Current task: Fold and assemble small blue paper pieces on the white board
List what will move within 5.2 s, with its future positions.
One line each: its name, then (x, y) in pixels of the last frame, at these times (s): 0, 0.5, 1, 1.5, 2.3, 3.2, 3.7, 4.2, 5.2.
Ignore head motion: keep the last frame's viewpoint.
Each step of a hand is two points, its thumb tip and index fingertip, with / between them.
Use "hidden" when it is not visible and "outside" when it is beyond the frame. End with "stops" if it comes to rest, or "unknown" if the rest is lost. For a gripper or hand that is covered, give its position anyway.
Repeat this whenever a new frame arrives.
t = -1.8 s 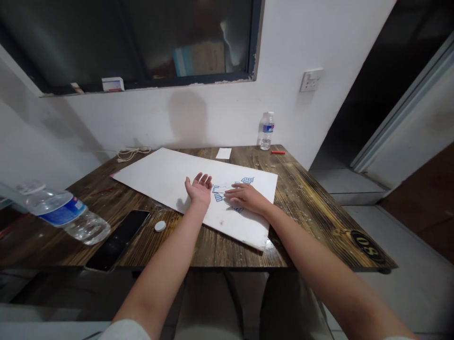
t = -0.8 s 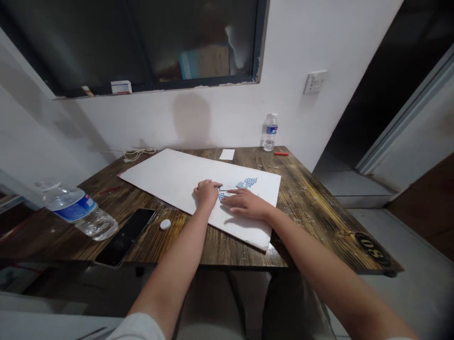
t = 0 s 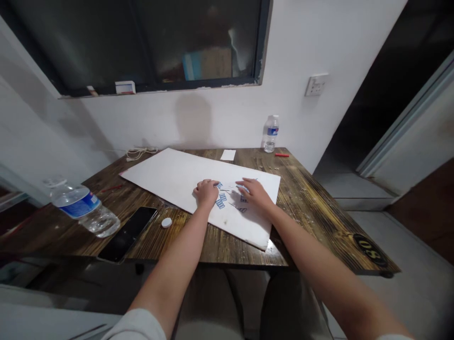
left hand: (214, 187)/(219, 185) (210, 186)/(215, 186) (227, 190)/(234, 189) (240, 203)/(241, 203) (238, 211)/(243, 209) (231, 202)/(235, 203) (222, 203)/(230, 199) (221, 193)/(217, 202) (207, 188)/(208, 188)
right hand: (240, 189)/(235, 184) (253, 190)/(244, 193) (259, 186)/(249, 185) (254, 199)/(247, 197) (248, 206)/(248, 208) (250, 204)/(246, 198) (258, 200)/(257, 202) (262, 190)/(267, 198) (264, 189)/(264, 195)

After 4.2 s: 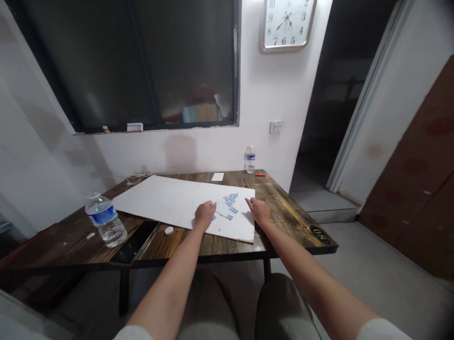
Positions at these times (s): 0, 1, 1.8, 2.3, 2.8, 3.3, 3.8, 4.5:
left hand: (215, 204)/(212, 212) (204, 201)/(204, 201) (208, 198)/(206, 208) (211, 199)/(205, 207) (211, 196)/(206, 204) (212, 196)/(209, 204) (214, 197)/(210, 205) (220, 203)/(221, 203)
right hand: (246, 200)/(251, 207) (247, 200)/(248, 204) (244, 202)/(248, 208) (240, 208)/(242, 212) (240, 206)/(243, 211) (240, 206)/(240, 208) (238, 208)/(238, 209) (235, 212)/(236, 205)

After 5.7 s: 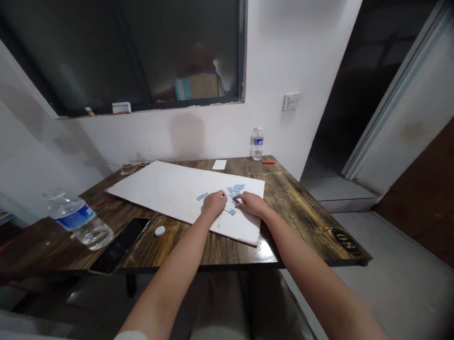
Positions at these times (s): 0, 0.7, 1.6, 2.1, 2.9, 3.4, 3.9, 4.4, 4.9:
left hand: (224, 197)/(225, 199) (232, 198)/(233, 200) (234, 203)/(235, 199) (234, 203)/(235, 200) (235, 200)/(236, 197) (235, 195)/(235, 196) (234, 194)/(234, 195) (236, 196)/(236, 198) (236, 198)/(237, 196)
right hand: (235, 205)/(234, 198) (238, 201)/(237, 200) (236, 203)/(236, 199) (234, 205)/(236, 199) (238, 200)/(238, 201) (240, 196)/(239, 199) stops

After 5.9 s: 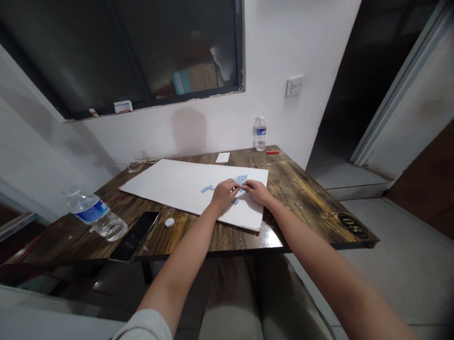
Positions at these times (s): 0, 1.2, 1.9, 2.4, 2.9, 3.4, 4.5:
small blue-and-white paper piece: (240, 187) (254, 181) (251, 183) (240, 183) stops
left hand: (239, 189)/(242, 188) (243, 199)/(246, 201) (238, 197)/(243, 202) (234, 187)/(238, 185) (239, 185)/(239, 186) stops
right hand: (242, 187)/(242, 190) (252, 177)/(253, 181) (250, 180)/(250, 183) (244, 183)/(246, 182) (243, 185)/(243, 185) (241, 187)/(241, 186) (241, 189)/(241, 189)

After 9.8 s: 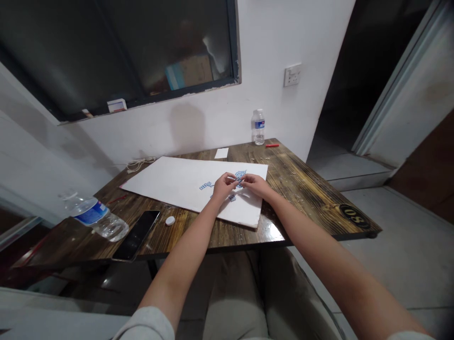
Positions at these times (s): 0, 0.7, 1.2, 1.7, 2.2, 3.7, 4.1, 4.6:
small blue-and-white paper piece: (238, 180) (239, 181) (239, 180) (239, 181) (238, 181) (231, 179) stops
left hand: (240, 182)/(236, 179) (240, 183)/(239, 180) (241, 182)/(239, 180) (241, 182)/(240, 181) (240, 180)/(239, 182) (232, 178)/(233, 175) stops

